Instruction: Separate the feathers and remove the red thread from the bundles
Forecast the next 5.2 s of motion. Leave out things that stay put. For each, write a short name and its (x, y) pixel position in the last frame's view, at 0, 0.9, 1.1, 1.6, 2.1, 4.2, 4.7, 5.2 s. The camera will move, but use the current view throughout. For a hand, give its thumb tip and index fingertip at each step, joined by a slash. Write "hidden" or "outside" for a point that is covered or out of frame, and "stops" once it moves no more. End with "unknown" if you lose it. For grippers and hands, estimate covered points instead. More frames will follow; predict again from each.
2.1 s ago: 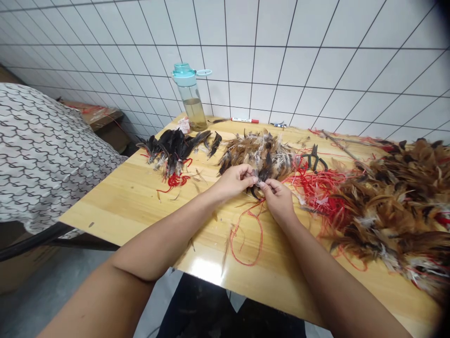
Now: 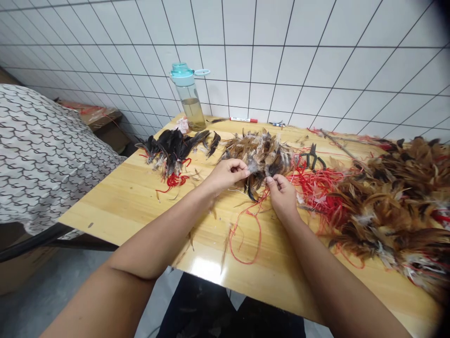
small bunch of brown and dark feathers: (269, 164) (267, 171) (265, 171) (262, 176) (280, 165) (324, 159) (283, 164) (280, 165)
left hand: (252, 174)/(246, 175) (258, 178)/(250, 181) (259, 178)/(252, 177) (258, 181)/(252, 182) (248, 181)/(253, 181) (245, 181)/(248, 185) (256, 186)/(265, 189) (257, 186)/(265, 187)
right hand: (267, 177)/(269, 186) (265, 178)/(267, 188) (262, 180)/(265, 189) (257, 183)/(260, 191) (274, 173)/(272, 180) (314, 164)/(308, 171) (279, 173)/(278, 180) (278, 175)/(276, 182)

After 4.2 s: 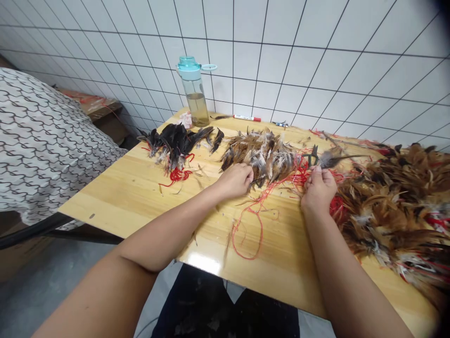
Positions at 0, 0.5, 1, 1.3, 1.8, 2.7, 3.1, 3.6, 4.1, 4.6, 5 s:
small bunch of brown and dark feathers: (327, 160) (287, 163) (284, 164) (284, 164) (275, 166) (268, 173) (266, 168) (271, 168) (264, 171) stops
thin dark feather: hidden hidden hidden hidden (248, 161) (255, 170) hidden hidden hidden hidden hidden
left hand: (248, 179)/(251, 182) (260, 184)/(267, 187) (261, 184)/(268, 185) (260, 183)/(260, 185) (255, 163)/(250, 163) (256, 177)/(262, 174) (259, 169)/(256, 169) (263, 184)/(258, 183) (264, 178)/(258, 178) (263, 173)/(254, 176) (260, 167)/(253, 169)
right hand: (318, 164)/(311, 171) (283, 172)/(281, 178) (281, 173)/(279, 180) (280, 174)/(278, 180) (274, 176)/(273, 183) (261, 181)/(264, 188) (267, 176)/(271, 185) (267, 176)/(272, 186) (261, 182)/(266, 190) stops

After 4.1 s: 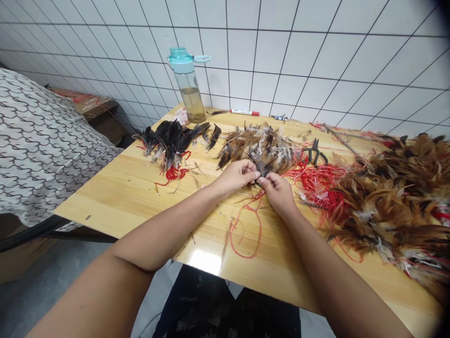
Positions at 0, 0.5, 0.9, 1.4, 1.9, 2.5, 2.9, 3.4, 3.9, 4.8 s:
small bunch of brown and dark feathers: (262, 167) (263, 166) (265, 167) (273, 164) (262, 169) (263, 170) (263, 170) (261, 168) stops
left hand: (262, 175)/(256, 175) (261, 169)/(252, 173) (257, 163)/(250, 165) (258, 169)/(250, 171) (264, 178)/(253, 178) (260, 176)/(254, 178) (263, 180)/(254, 178) (262, 176)/(254, 180) (264, 174)/(252, 176) (268, 181)/(259, 182)
right hand: (260, 178)/(265, 187) (260, 178)/(266, 186) (261, 178)/(266, 186) (269, 173)/(271, 182) (261, 179)/(263, 187) (258, 179)/(260, 184) (260, 181)/(261, 190) (260, 181)/(256, 182) (257, 179)/(254, 181) (256, 181)/(257, 188)

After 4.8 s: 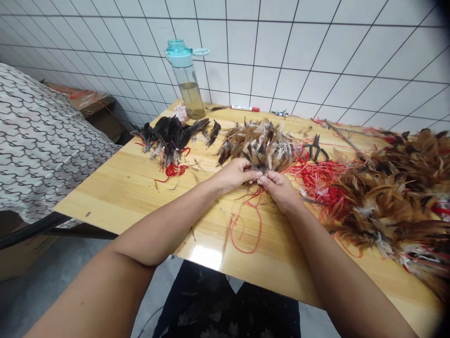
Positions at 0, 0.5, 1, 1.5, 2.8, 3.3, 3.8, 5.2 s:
small bunch of brown and dark feathers: (260, 162) (261, 163) (266, 158) (265, 161) (264, 162) (283, 151) (311, 146) (319, 142)
left hand: (268, 177)/(259, 178) (264, 178)/(260, 176) (266, 171)/(262, 166) (266, 172)/(260, 179) (262, 173)/(255, 176) (261, 169)/(267, 163) (254, 167)/(255, 174) (253, 159)/(260, 147)
right hand: (257, 177)/(258, 184) (256, 180)/(252, 182) (264, 172)/(263, 181) (259, 173)/(258, 184) (256, 179)/(255, 179) (277, 164)/(275, 173) (296, 158)/(292, 165) (302, 156)/(301, 166)

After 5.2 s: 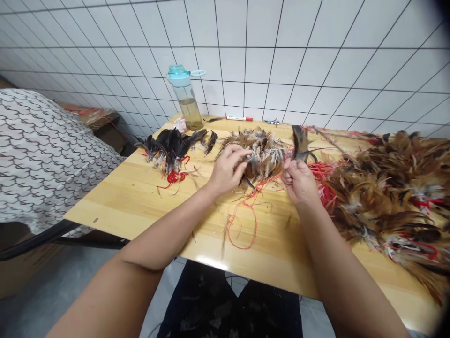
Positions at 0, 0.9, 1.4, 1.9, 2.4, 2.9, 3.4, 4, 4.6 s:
small bunch of brown and dark feathers: (300, 146) (287, 152) (282, 155) (264, 162) (264, 163) (263, 160) (261, 162) (279, 155) (282, 154)
left hand: (245, 163)/(251, 152) (254, 167)/(255, 165) (254, 161)/(254, 162) (256, 166)/(254, 168) (255, 166)/(256, 167) (265, 172)/(259, 175) (264, 173)/(254, 178) (254, 172)/(261, 170) (251, 166)/(257, 162)

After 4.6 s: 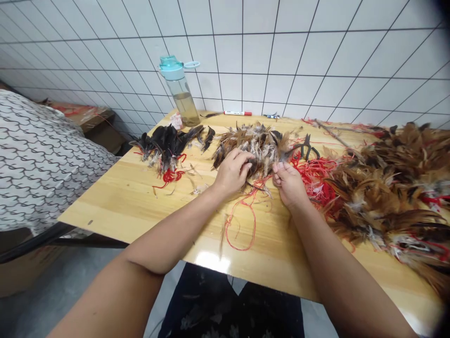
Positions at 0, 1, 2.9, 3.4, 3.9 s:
small bunch of brown and dark feathers: (282, 150) (290, 151) (299, 151) (275, 157) (271, 160)
left hand: (249, 164)/(255, 160) (265, 163)/(259, 165) (263, 161)/(265, 162) (259, 159)/(260, 157) (257, 160)/(264, 160)
right hand: (276, 160)/(276, 171) (282, 162)/(279, 172) (289, 161)/(282, 169) (266, 168)/(262, 174) (261, 170)/(259, 178)

